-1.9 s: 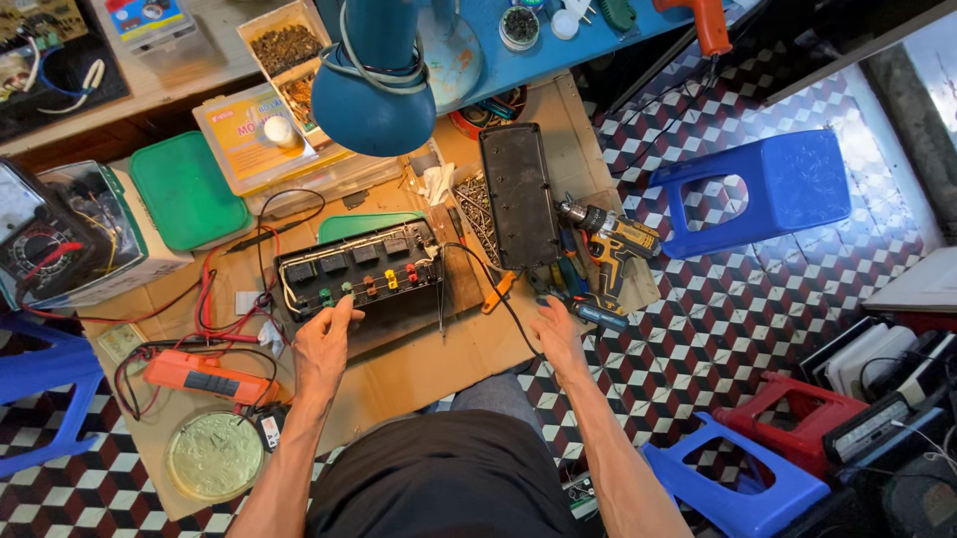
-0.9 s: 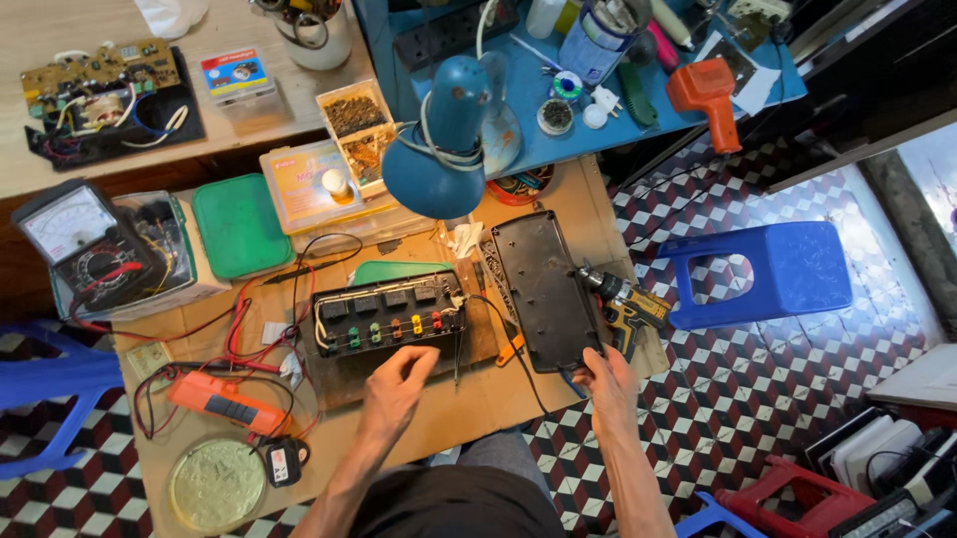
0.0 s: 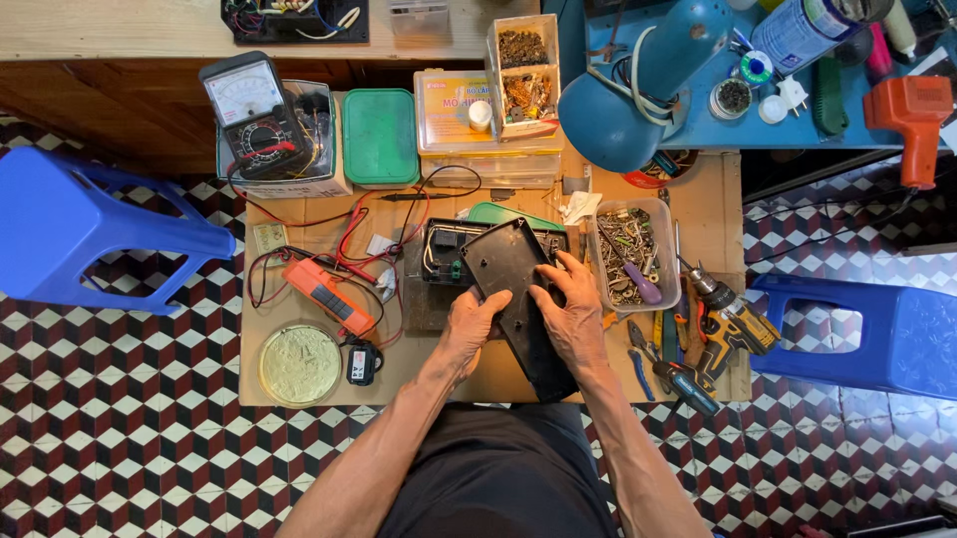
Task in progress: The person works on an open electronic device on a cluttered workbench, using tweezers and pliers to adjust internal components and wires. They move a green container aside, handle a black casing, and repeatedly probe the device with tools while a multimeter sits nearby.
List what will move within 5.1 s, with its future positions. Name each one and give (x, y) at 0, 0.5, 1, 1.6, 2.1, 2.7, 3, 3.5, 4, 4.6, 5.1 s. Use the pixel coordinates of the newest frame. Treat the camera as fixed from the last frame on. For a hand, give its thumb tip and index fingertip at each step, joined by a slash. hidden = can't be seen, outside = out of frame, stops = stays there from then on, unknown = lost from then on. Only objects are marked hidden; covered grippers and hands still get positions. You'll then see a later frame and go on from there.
black plastic casing cover: (520, 303) (533, 298) (542, 277) (534, 277) (517, 274) (515, 257) (517, 252) (526, 261) (524, 272) (521, 265) (548, 280)
left hand: (505, 294)/(511, 286) (516, 292)/(523, 285) (522, 280)/(527, 273) (500, 268)/(505, 264) (484, 277)/(491, 272) (494, 278)/(499, 266) (503, 279)/(510, 270) (517, 290)/(522, 288) (496, 278)/(501, 269) (493, 276)/(491, 267) (522, 278)/(528, 277)
right hand: (532, 291)/(540, 267) (534, 281)/(545, 264) (550, 262)/(557, 262) (643, 212)/(638, 208) (565, 199)/(565, 199) (538, 256)/(543, 229) (519, 274)/(523, 242) (517, 258)/(516, 227) (628, 265)/(628, 253) (599, 307)/(592, 291) (598, 328)/(586, 326)

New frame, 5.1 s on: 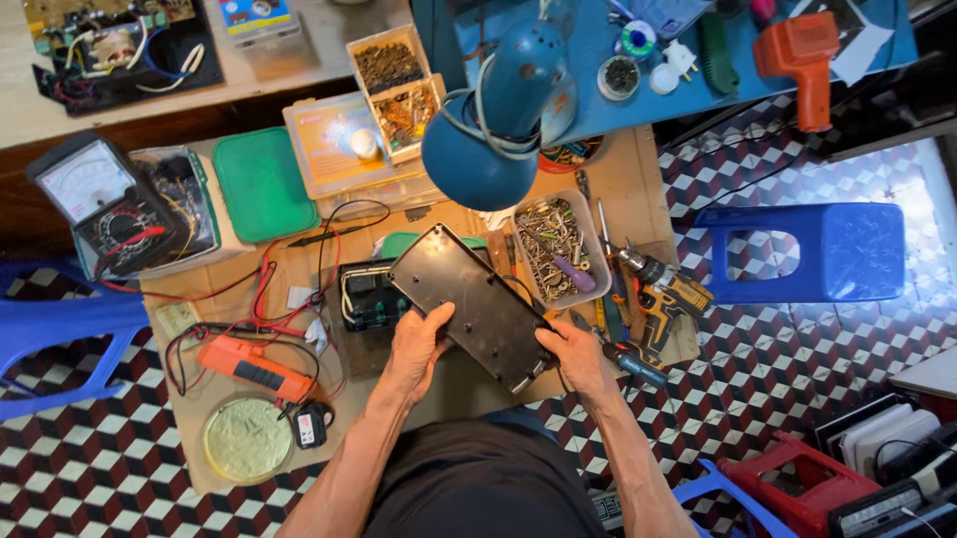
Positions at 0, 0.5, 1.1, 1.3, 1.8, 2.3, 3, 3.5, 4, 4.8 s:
black plastic casing cover: (473, 306) (616, 261) (599, 174) stops
left hand: (449, 305)/(458, 298) (491, 315)/(490, 304) (386, 341)/(391, 331) (393, 340)/(396, 333) (435, 337)/(440, 334) (436, 334)/(449, 338) (378, 376)/(386, 375) (412, 331)/(415, 337) (519, 288)/(568, 289) (389, 357)/(410, 371)
right hand: (540, 332)/(531, 328) (640, 318)/(635, 318) (630, 166)/(631, 165) (634, 157)/(643, 151) (650, 296)/(638, 291) (565, 327)/(562, 325) (592, 298)/(582, 304) (563, 309)/(557, 319) (552, 319)/(553, 284) (585, 368)/(584, 357)

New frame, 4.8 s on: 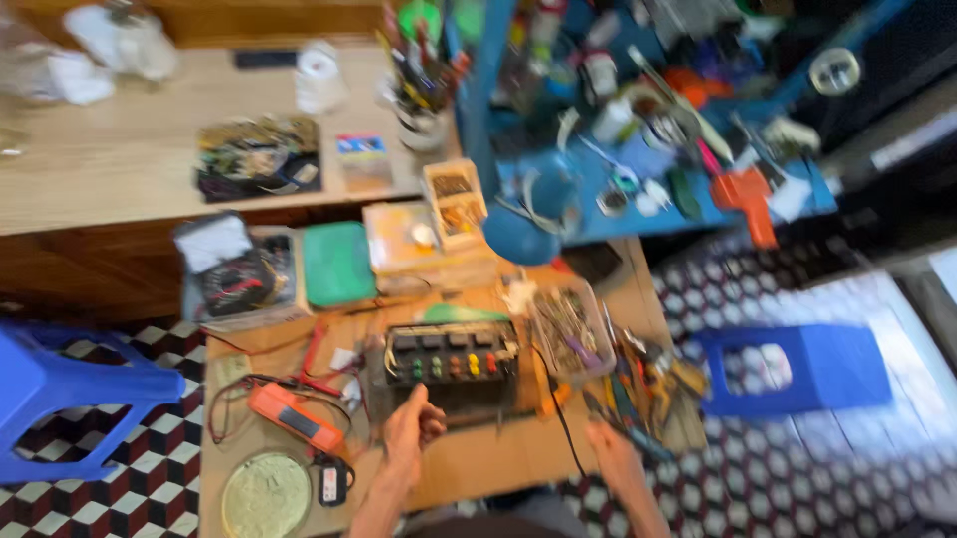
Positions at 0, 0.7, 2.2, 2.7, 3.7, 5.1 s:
clear tub of screws: (571, 330) (571, 330) (571, 330) (571, 330) (646, 346) (535, 321)
left hand: (418, 391)/(433, 410) (433, 436)/(441, 442) (474, 461)/(478, 465) (459, 463)/(464, 465) (464, 443)/(471, 444) (321, 474)/(323, 470)
right hand: (589, 427)/(589, 422) (622, 416)/(644, 420) (634, 412)/(643, 418) (642, 388)/(651, 390) (679, 389)/(665, 393) (601, 360)/(622, 337)

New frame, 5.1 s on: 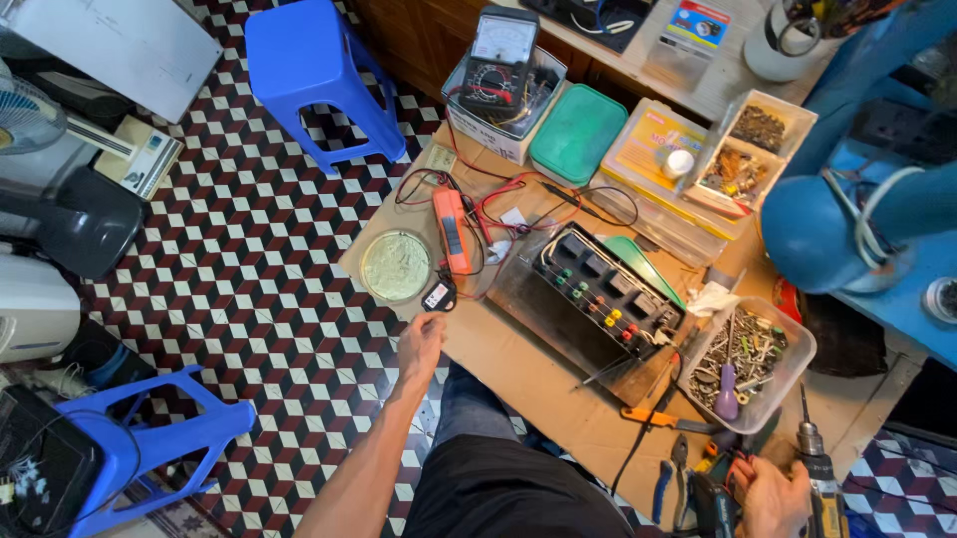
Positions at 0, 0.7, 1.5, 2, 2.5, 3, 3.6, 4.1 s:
open black electronic device: (606, 293) (606, 293) (606, 293) (606, 293) (606, 293) (590, 293) (566, 297) (573, 304)
orange digital multimeter: (452, 229) (436, 228) (521, 143) (587, 99) (579, 124) stops
thin green plastic lid: (639, 263) (639, 263) (639, 263) (639, 263) (639, 263) (639, 263) (574, 273) (603, 287)
left hand: (441, 318)/(442, 315) (439, 246)/(423, 239) (514, 183)/(504, 130) (582, 129)/(590, 88) (556, 179)/(562, 166) (541, 249)/(530, 249) (514, 256)/(513, 266) (515, 261)/(502, 263)
right hand: (756, 455)/(798, 455) (606, 403)/(644, 403) (621, 396)/(659, 392) (637, 413)/(677, 415) (667, 391)/(673, 394) (680, 290)/(690, 293) (602, 270)/(604, 266) (663, 428)/(649, 423)

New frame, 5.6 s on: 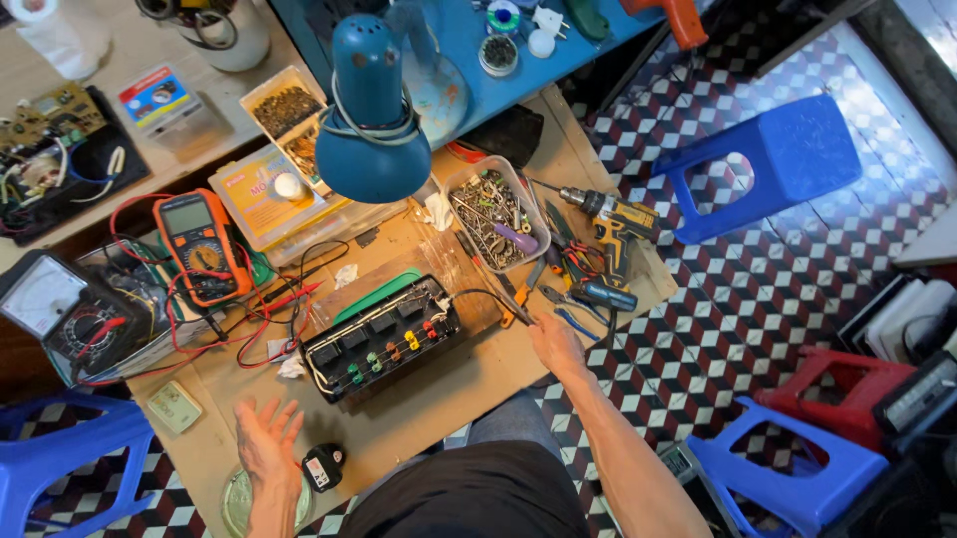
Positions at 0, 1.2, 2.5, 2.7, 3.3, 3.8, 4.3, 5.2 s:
open black electronic device: (381, 339) (381, 339) (381, 339) (381, 339) (381, 339) (381, 339) (359, 302) (355, 313)
blue desk lamp: (371, 123) (362, 85) (368, 50) (369, 63) (325, 64) stops
left hand: (237, 407)/(250, 398) (418, 57)/outside (420, 22)/outside (417, 32)/outside (432, 221)/(403, 190) (337, 351)/(328, 343) (270, 346)/(288, 335) (282, 342)/(301, 337)
right hand: (530, 325)/(535, 314) (507, 230)/(505, 227) (488, 209)/(485, 194) (488, 207)/(485, 193) (507, 217)/(506, 204) (501, 234)/(502, 223) (397, 258)/(397, 259) (387, 261)/(404, 246)

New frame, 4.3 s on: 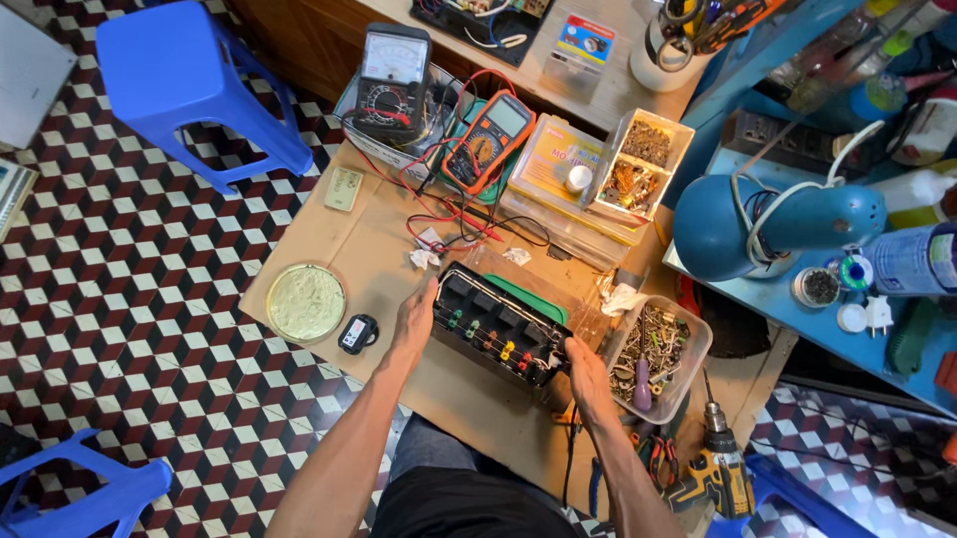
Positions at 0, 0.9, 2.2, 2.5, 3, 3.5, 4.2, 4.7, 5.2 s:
black plastic casing cover: (734, 326) (734, 326) (719, 330) (749, 355) (773, 431) (684, 455) (653, 345) (656, 337) (643, 336)
left hand: (429, 284)/(435, 285) (435, 289)/(438, 294) (368, 393)/(374, 410) (386, 403)/(400, 409) (419, 420)/(432, 419) (566, 493)/(574, 477) (618, 344)/(617, 343) (615, 334)/(614, 331) (608, 334)/(605, 336)
right hand: (573, 341)/(562, 335) (563, 333)/(572, 331) (728, 338)/(726, 340) (757, 378)/(753, 376) (781, 492)/(768, 488) (693, 526)/(689, 516) (731, 389)/(712, 385) (705, 291)/(712, 282) (726, 319)/(734, 317)

